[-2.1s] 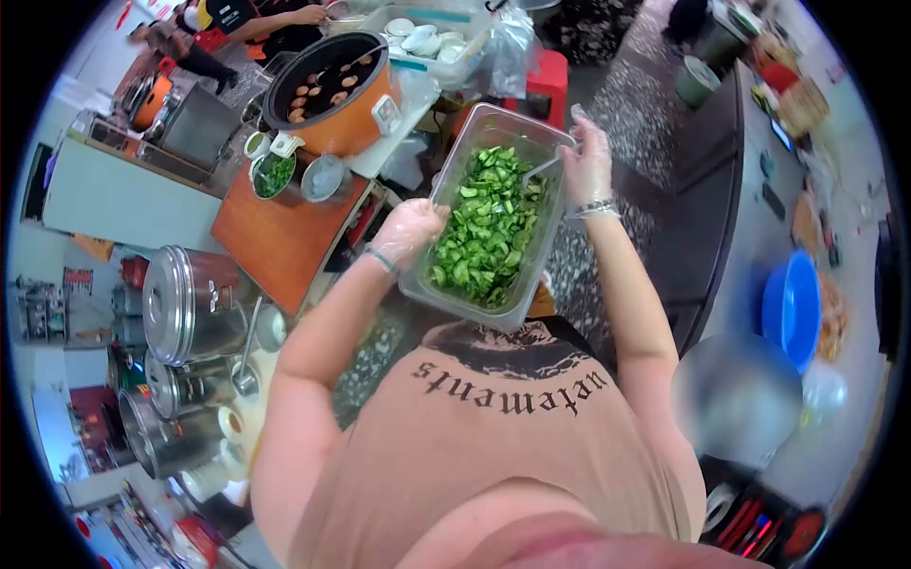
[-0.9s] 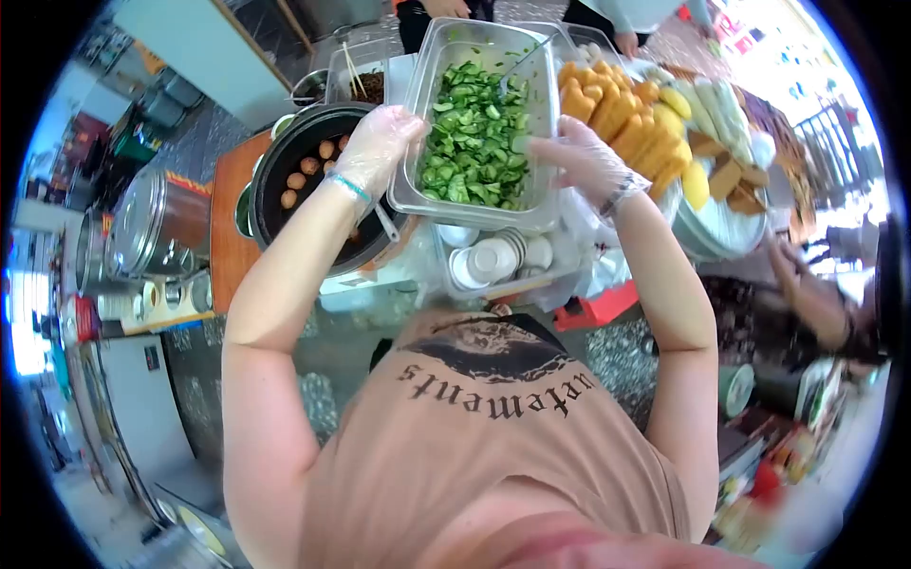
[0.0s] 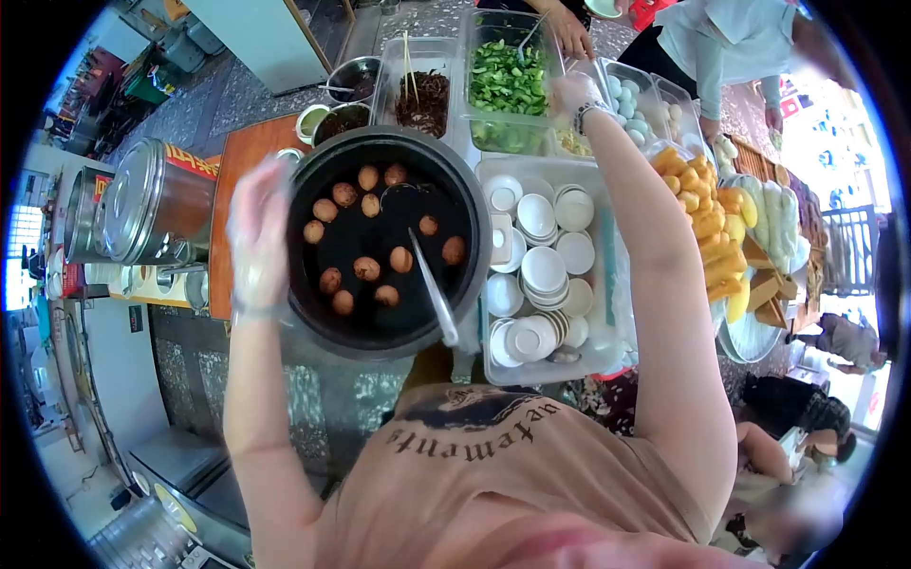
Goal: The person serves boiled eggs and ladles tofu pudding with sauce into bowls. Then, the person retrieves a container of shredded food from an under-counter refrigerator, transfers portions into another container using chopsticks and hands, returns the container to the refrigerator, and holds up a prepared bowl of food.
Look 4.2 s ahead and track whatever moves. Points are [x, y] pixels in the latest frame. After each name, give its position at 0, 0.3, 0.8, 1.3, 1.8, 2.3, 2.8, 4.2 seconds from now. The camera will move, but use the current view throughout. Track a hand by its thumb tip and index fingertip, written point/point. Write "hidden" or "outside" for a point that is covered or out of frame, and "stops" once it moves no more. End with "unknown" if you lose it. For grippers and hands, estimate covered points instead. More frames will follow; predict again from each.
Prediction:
clear plastic tub of sliced cucumber: [510, 83] [502, 88] [510, 110] stops
small white dish: hidden hidden hidden hidden hidden hidden [558, 191] [381, 281]
small steel egg ladle: [424, 270] [424, 270] [424, 270] [424, 270] [424, 270] [424, 270] [424, 270] [459, 217]
left hand: [284, 188]/[282, 166] [265, 321]/[262, 310] [280, 340]/[272, 328] [274, 354]/[263, 338] [433, 392]/[422, 352] [336, 386]/[327, 364] [387, 387]/[382, 360] [364, 290]/[367, 262]
right hand: [547, 108]/[551, 95] [546, 96]/[550, 101] [532, 112]/[541, 114] [588, 114]/[590, 113] [441, 418]/[427, 406] [582, 227]/[584, 224] [543, 197]/[543, 191] [478, 248]/[494, 243]

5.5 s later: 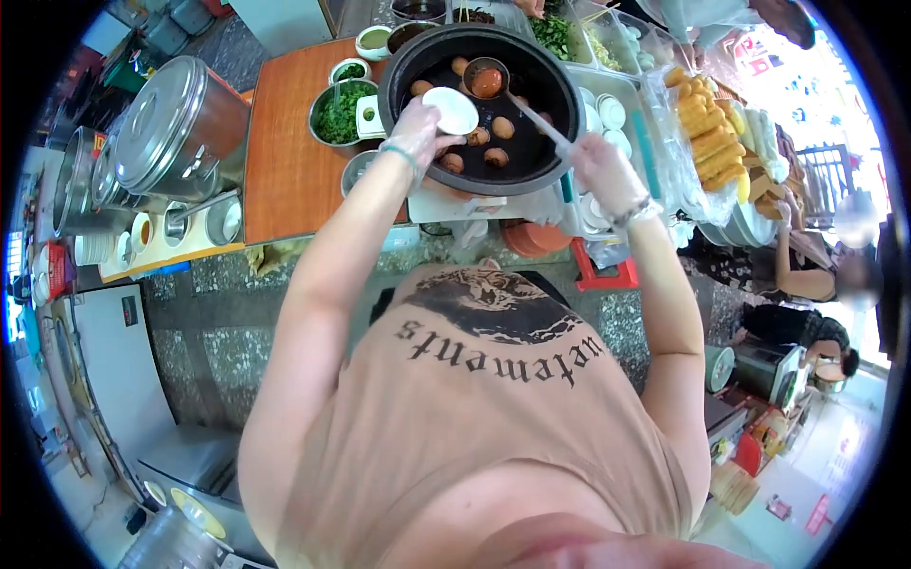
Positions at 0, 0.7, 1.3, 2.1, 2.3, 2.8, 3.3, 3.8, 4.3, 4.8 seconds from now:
small white dish: [448, 112] [491, 108] [629, 184] [761, 130] [744, 106] [712, 93] [716, 85] hidden hidden hidden
small steel egg ladle: [530, 115] [537, 110] [565, 135] [565, 135] [565, 135] [565, 135] [565, 135] [565, 135] [565, 135] hidden
brown boiled egg: [485, 83] [488, 104] [629, 180] [761, 128] [743, 106] [712, 92] [716, 84] hidden hidden hidden
left hand: [440, 114]/[445, 96] [471, 113]/[484, 91] [622, 191]/[620, 166] [592, 200]/[570, 180] [596, 210]/[571, 194] [595, 223]/[570, 212] [600, 231]/[578, 218] [607, 241]/[592, 230] [645, 241]/[634, 217] [465, 440]/[434, 440]
right hand: [567, 154]/[576, 166] [572, 134]/[575, 138] [646, 201]/[636, 203] [767, 145]/[766, 148] [749, 120]/[746, 124] [718, 106]/[714, 106] [719, 95]/[719, 95] [728, 103]/[724, 104] [764, 148]/[748, 135] [585, 379]/[534, 354]

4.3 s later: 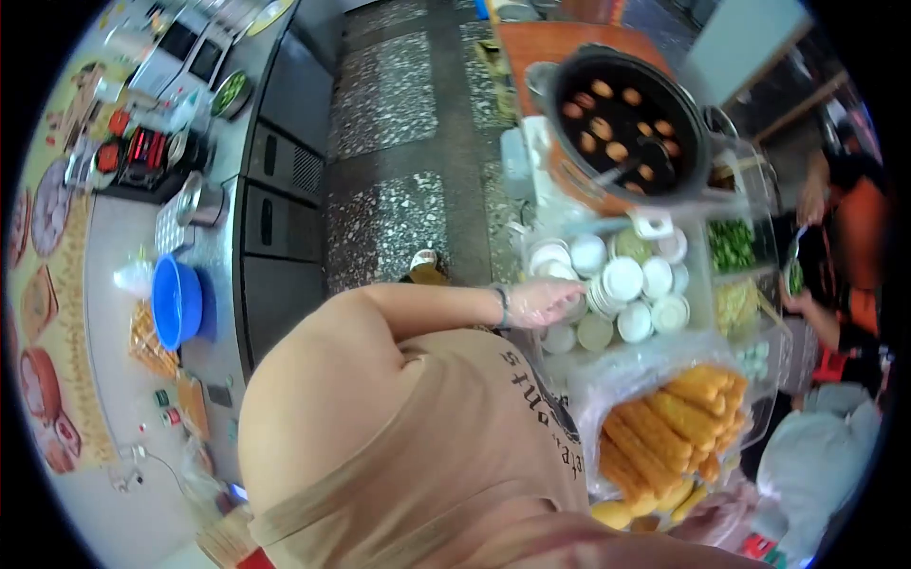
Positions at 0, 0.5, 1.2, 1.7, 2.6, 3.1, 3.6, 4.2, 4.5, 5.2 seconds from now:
steel bowl of sliced cucumber: [232, 94] [232, 94] [232, 107] [242, 84] [315, 5] outside [294, 38] [263, 81] [273, 66] hidden
steel refrigerator door: hidden [332, 37] [332, 37] [332, 37] outside outside outside outside outside outside
left hand: [559, 309]/[583, 293] [356, 134]/[360, 111] [238, 126]/[247, 124] [261, 95]/[265, 100] [327, 13]/[330, 17] [342, 5]/[344, 10] [302, 48]/[303, 52] [277, 87]/[268, 98] [279, 71]/[277, 83] outside
right hand: [703, 486]/[709, 463] [441, 87]/[461, 78] outside [319, 12]/[322, 14] outside outside outside outside outside outside

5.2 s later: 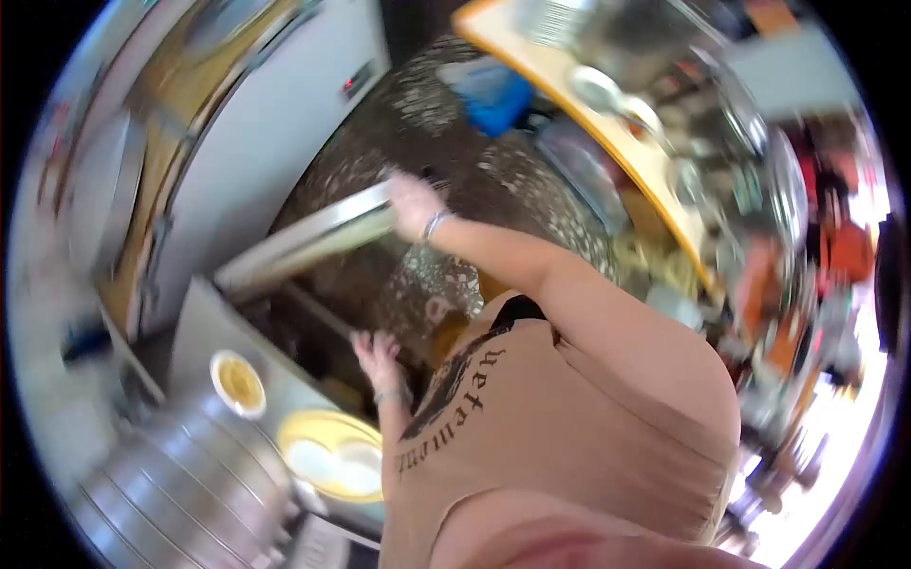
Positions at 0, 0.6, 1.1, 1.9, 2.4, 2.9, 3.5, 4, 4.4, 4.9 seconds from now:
steel refrigerator door: [306, 242] [522, 525] stops
left hand: [375, 338]/[355, 332] [473, 267]/[454, 273] unknown
right hand: [402, 209]/[393, 194] [644, 101]/[644, 104] [718, 50]/[719, 58] unknown

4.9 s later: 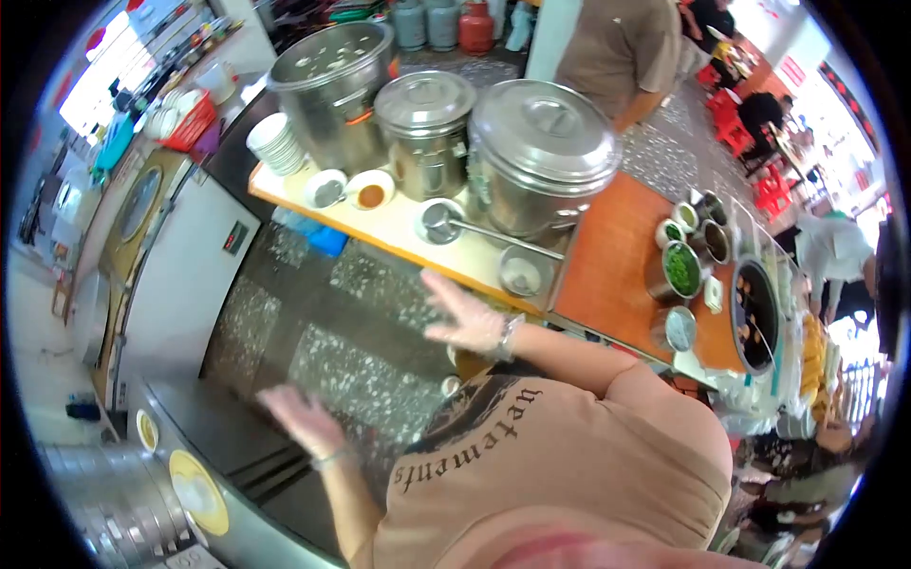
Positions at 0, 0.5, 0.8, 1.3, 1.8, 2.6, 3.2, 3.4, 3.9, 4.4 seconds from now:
round steel pot lid: [424, 100] [424, 100] [424, 100] [424, 100] [442, 107] [450, 104] [571, 131] [582, 139] [545, 104] [545, 104]
left hand: [269, 402]/[266, 394] [252, 307]/[257, 308] [238, 230]/[234, 233] [250, 145]/[255, 147] [280, 146]/[288, 144] [305, 126]/[314, 123] [301, 129]/[309, 125] [290, 137]/[297, 136] [261, 153]/[261, 150] [261, 151]/[260, 137]
right hand: [429, 333]/[427, 275] [356, 196]/[368, 161] [332, 169]/[341, 144] [419, 111]/[443, 95] [435, 105]/[466, 102] [448, 105]/[451, 101] [572, 119]/[578, 122] [580, 130]/[594, 131] [355, 162]/[363, 172] [353, 198]/[381, 200]

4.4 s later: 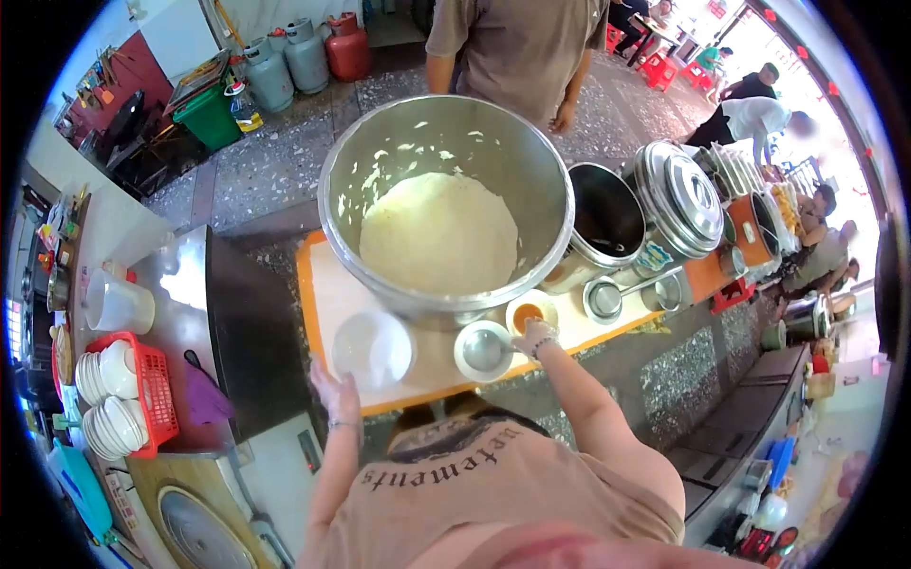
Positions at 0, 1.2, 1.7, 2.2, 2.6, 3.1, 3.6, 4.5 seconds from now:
white ceramic bowl: [372, 351] [365, 349] [338, 348] [359, 365] [354, 363] [347, 363] [323, 344] [354, 245]
flat steel tofu ladle: [485, 350] [506, 336] [618, 207] [432, 216] [413, 229] [416, 269] [404, 256] [356, 229]
left hand: [345, 375]/[317, 358] [333, 356]/[331, 349] [318, 382]/[316, 354] [345, 398]/[351, 384] [338, 397]/[339, 377] [330, 397]/[329, 380] [300, 381]/[303, 361] [297, 254]/[328, 239]
right hand: [514, 339]/[531, 318] [551, 367]/[563, 363] [647, 297]/[641, 300] [489, 201]/[487, 200] [467, 222]/[466, 223] [472, 256]/[475, 257] [463, 241]/[473, 236] [453, 189]/[464, 177]

